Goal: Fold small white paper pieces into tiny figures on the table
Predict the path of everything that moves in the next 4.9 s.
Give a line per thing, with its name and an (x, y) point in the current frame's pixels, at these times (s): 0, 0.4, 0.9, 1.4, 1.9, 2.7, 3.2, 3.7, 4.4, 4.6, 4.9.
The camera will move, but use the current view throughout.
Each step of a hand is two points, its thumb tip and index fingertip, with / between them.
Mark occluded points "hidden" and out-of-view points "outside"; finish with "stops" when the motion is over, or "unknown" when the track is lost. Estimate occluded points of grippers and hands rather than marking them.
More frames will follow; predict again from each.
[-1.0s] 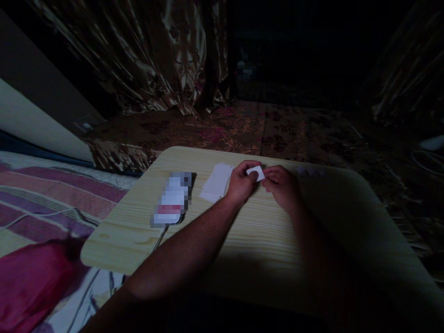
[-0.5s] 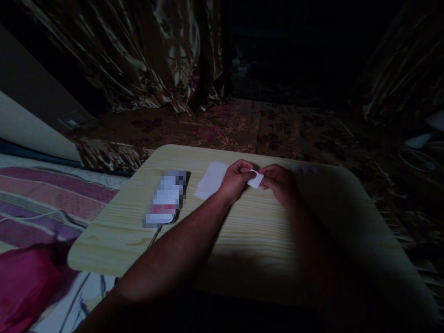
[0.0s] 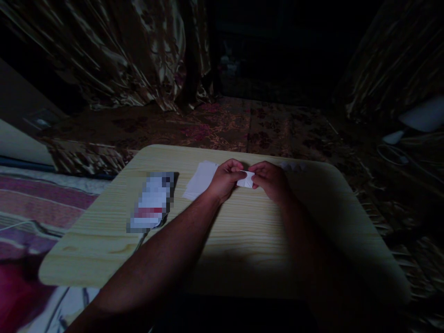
small folded white paper piece: (246, 179) (244, 182) (247, 191) (250, 194) (249, 194) (250, 195) (252, 194) stops
left hand: (248, 175)/(242, 170) (247, 177)/(246, 173) (251, 186)/(249, 181) (252, 191)/(249, 182) (251, 193)/(248, 181) (252, 194)/(249, 180) (252, 192)/(247, 180) stops
right hand: (251, 177)/(250, 171) (250, 178)/(249, 176) (253, 186)/(253, 183) (252, 186)/(254, 187) (253, 187)/(254, 188) (253, 187)/(254, 188) (254, 184)/(253, 185) stops

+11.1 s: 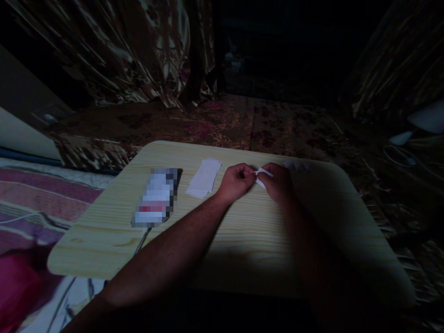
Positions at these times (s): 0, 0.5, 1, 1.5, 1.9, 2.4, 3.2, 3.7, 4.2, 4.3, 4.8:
small folded white paper piece: (261, 175) (261, 175) (262, 177) (260, 175) (260, 174) (260, 176) (255, 166) (252, 166) stops
right hand: (259, 174)/(260, 176) (258, 174)/(260, 177) (258, 175)/(260, 177) (257, 173)/(258, 174) (260, 175)/(260, 177) (260, 170)/(260, 170) (259, 173)/(262, 175) (259, 169)/(261, 176) (257, 173)/(257, 167) (256, 172)/(257, 169) (258, 172)/(257, 173)

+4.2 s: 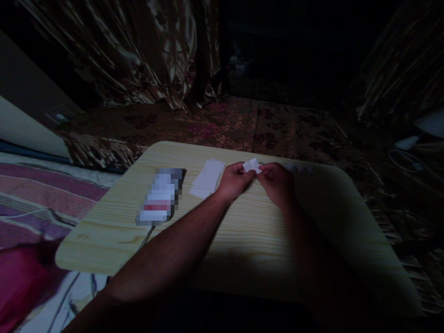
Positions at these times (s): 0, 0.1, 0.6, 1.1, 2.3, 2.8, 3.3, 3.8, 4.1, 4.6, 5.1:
right hand: (260, 175)/(260, 169) (259, 174)/(260, 171) (260, 174)/(260, 175) (261, 175)/(257, 173) (257, 176)/(253, 178) (260, 170)/(260, 174) (258, 174)/(255, 179) (258, 175)/(256, 180) (259, 175)/(256, 179) stops

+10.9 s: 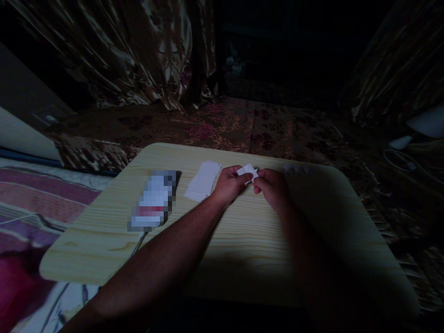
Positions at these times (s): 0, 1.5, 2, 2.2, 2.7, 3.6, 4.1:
small folded white paper piece: (248, 171) (253, 173) (256, 176) (254, 175) stops
left hand: (255, 176)/(246, 180) (251, 171)/(247, 178) (254, 174)/(249, 179) (253, 172)/(249, 176) (252, 173)/(248, 176) (250, 170)/(246, 174) (248, 170)/(246, 172)

